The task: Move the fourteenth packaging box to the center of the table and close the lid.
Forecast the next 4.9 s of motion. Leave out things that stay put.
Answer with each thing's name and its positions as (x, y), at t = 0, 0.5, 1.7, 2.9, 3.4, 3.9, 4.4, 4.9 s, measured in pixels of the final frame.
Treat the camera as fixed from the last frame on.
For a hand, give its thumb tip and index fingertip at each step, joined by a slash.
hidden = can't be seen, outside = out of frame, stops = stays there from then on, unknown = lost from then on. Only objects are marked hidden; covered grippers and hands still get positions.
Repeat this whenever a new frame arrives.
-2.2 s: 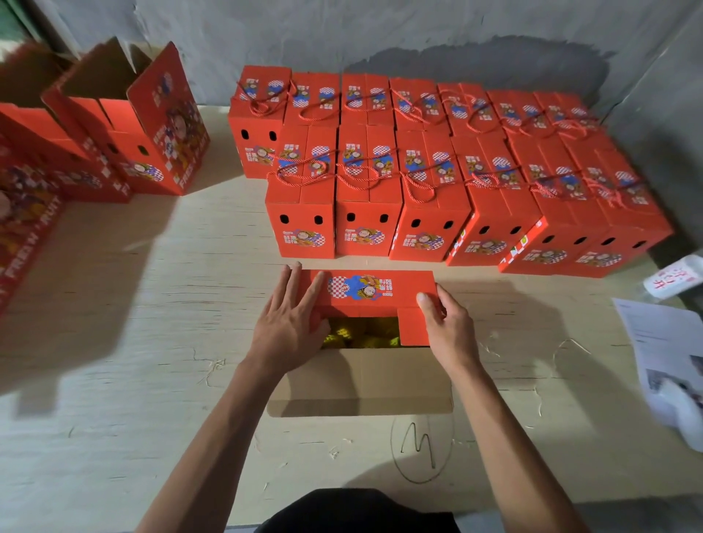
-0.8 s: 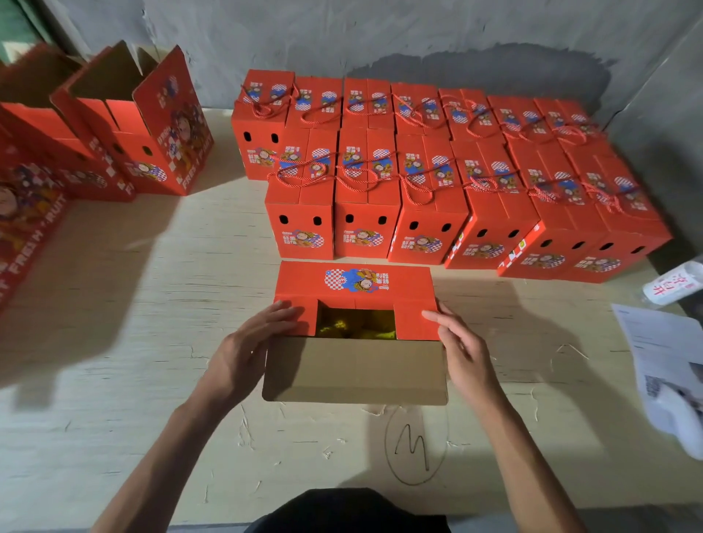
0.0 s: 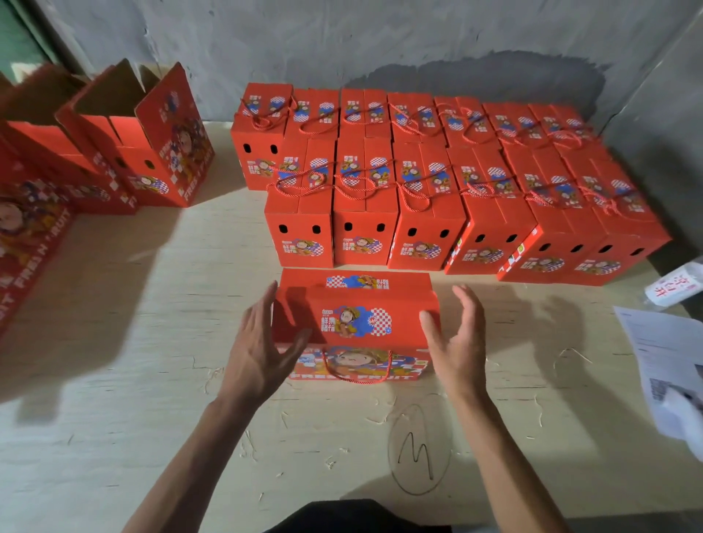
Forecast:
red cardboard fruit gift box: (356, 326) (359, 324) (358, 325) (360, 327) (358, 321) (345, 322) (324, 332) (312, 330)
left hand: (309, 333)/(275, 285) (347, 303)/(346, 293) (340, 305)/(338, 306) (308, 294)/(301, 300) (299, 278)/(298, 294) (308, 304)/(303, 313) (287, 314)/(280, 340) (283, 310)/(272, 332)
right hand: (427, 313)/(449, 291) (382, 307)/(395, 296) (392, 304)/(393, 298) (416, 294)/(414, 295) (420, 299)/(422, 294) (403, 303)/(422, 289) (366, 344)/(384, 372) (351, 318)/(353, 319)

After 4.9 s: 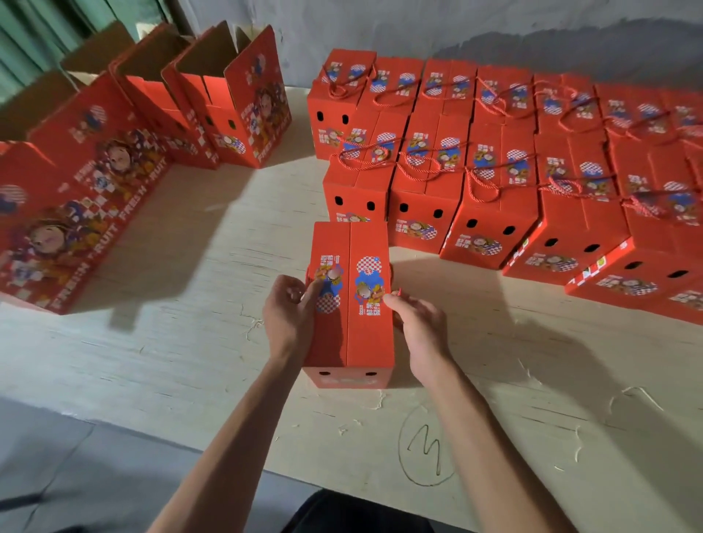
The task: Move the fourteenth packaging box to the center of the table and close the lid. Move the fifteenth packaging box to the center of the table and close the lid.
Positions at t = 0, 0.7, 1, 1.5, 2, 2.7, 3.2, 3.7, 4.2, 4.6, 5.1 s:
red cardboard fruit gift box: (349, 304) (312, 305) (264, 271) (226, 184) (275, 146) (313, 144) (307, 152) stops
red cardboard fruit gift box: (233, 99) (233, 99) (233, 99) (233, 99) (233, 99) (233, 99) (233, 99) (236, 92) (241, 114) (222, 154) (228, 213)
left hand: (320, 279)/(307, 298) (273, 206)/(290, 201) (245, 166)/(246, 159) (184, 130)/(199, 146) (239, 92)/(250, 102) (287, 123)/(293, 116) (225, 59)/(230, 67) (230, 74)/(225, 76) (221, 86)/(209, 94) (198, 142)/(195, 141) (239, 197)/(249, 203)
right hand: (385, 300)/(387, 302) (282, 189)/(279, 216) (250, 152)/(257, 186) (194, 55)/(197, 82) (241, 10)/(243, 36) (294, 61)/(296, 80) (243, 54)/(251, 57) (236, 71)/(243, 71) (228, 79)/(237, 92) (212, 135)/(222, 134) (252, 184)/(256, 174)

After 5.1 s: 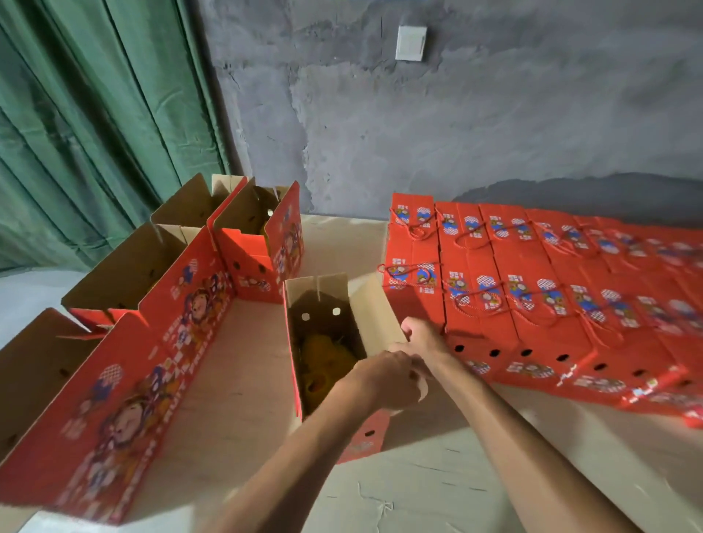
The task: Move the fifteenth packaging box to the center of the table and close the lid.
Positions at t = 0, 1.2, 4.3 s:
red cardboard fruit gift box: (341, 368) (527, 488) (606, 455)
left hand: (413, 375)/(417, 378) outside (638, 438)/(614, 407)
right hand: (394, 347)/(407, 340) (662, 452)/(631, 429) outside

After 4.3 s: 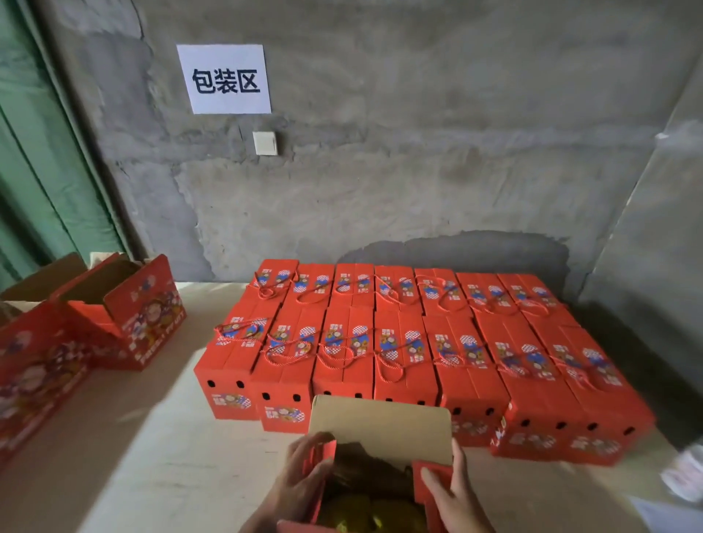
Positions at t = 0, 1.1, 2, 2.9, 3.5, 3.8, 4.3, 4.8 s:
red cardboard fruit gift box: (373, 489) (377, 520) (379, 523) (378, 509) (376, 511) (376, 495) (377, 482) (379, 525)
left hand: (334, 459)/(329, 434) (336, 461)/(318, 421) (334, 465)/(319, 447) (319, 450)/(319, 453) (332, 418)/(328, 415) (339, 409)/(338, 411) (344, 408)/(343, 408) (331, 437)/(333, 427)
right hand: (420, 469)/(445, 435) (422, 460)/(438, 439) (427, 462)/(430, 465) (429, 461)/(432, 457) (423, 419)/(427, 419) (423, 416)/(426, 424) (421, 409)/(423, 416) (425, 464)/(435, 429)

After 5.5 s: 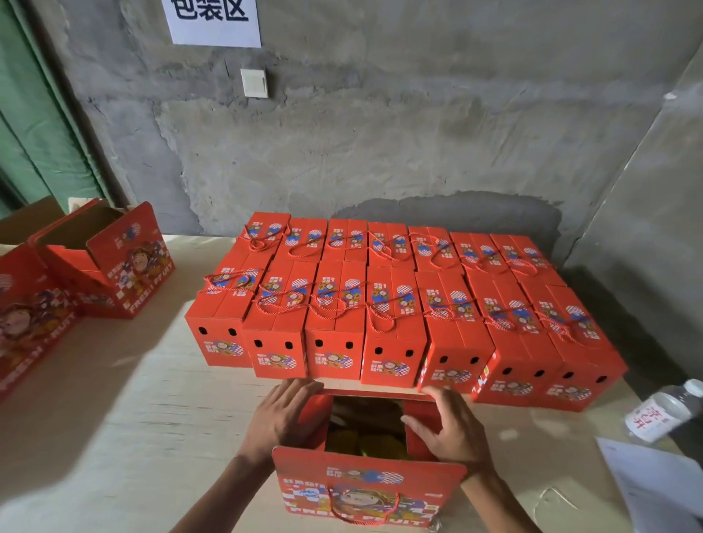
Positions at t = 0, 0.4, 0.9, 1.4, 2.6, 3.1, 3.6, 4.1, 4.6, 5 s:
left hand: (329, 422)/(325, 393) (323, 418)/(326, 396) (326, 418)/(322, 379) (328, 445)/(337, 399) (333, 438)/(338, 387) (328, 422)/(316, 401) (285, 469)/(304, 438) (319, 428)/(315, 402) (362, 441)/(353, 422) (360, 439)/(348, 428)
right hand: (405, 429)/(423, 398) (422, 423)/(420, 406) (410, 422)/(408, 393) (415, 423)/(401, 396) (409, 429)/(411, 400) (415, 435)/(431, 437) (450, 471)/(427, 458) (420, 446)/(426, 420) (389, 438)/(397, 428) (391, 431)/(397, 434)

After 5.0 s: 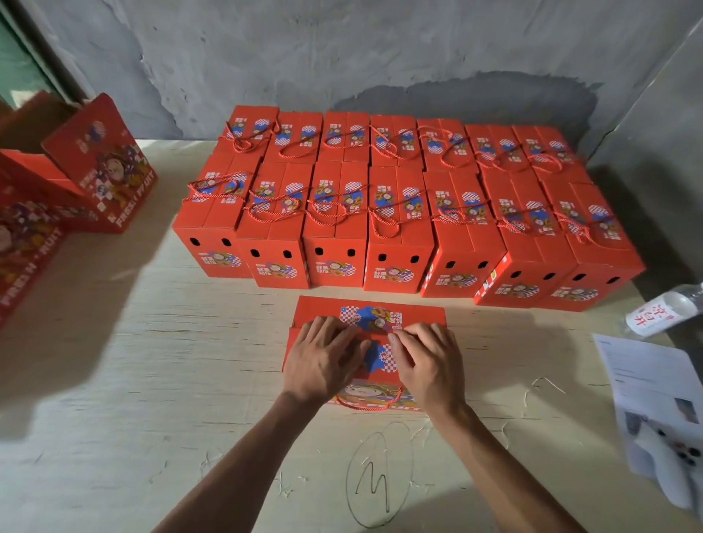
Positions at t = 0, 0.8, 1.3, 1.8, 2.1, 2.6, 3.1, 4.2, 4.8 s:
left hand: (364, 341)/(352, 332) (356, 317)/(350, 336) (341, 309)/(332, 328) (331, 305)/(323, 333) (339, 303)/(309, 300) (345, 310)/(307, 306) (343, 306)/(303, 310) (323, 324)/(314, 321) (334, 331)/(314, 321)
right hand: (396, 333)/(402, 336) (390, 324)/(402, 342) (401, 313)/(412, 339) (420, 317)/(424, 343) (421, 310)/(430, 317) (436, 316)/(445, 312) (436, 321)/(441, 320) (434, 309)/(440, 317) (384, 334)/(427, 298)

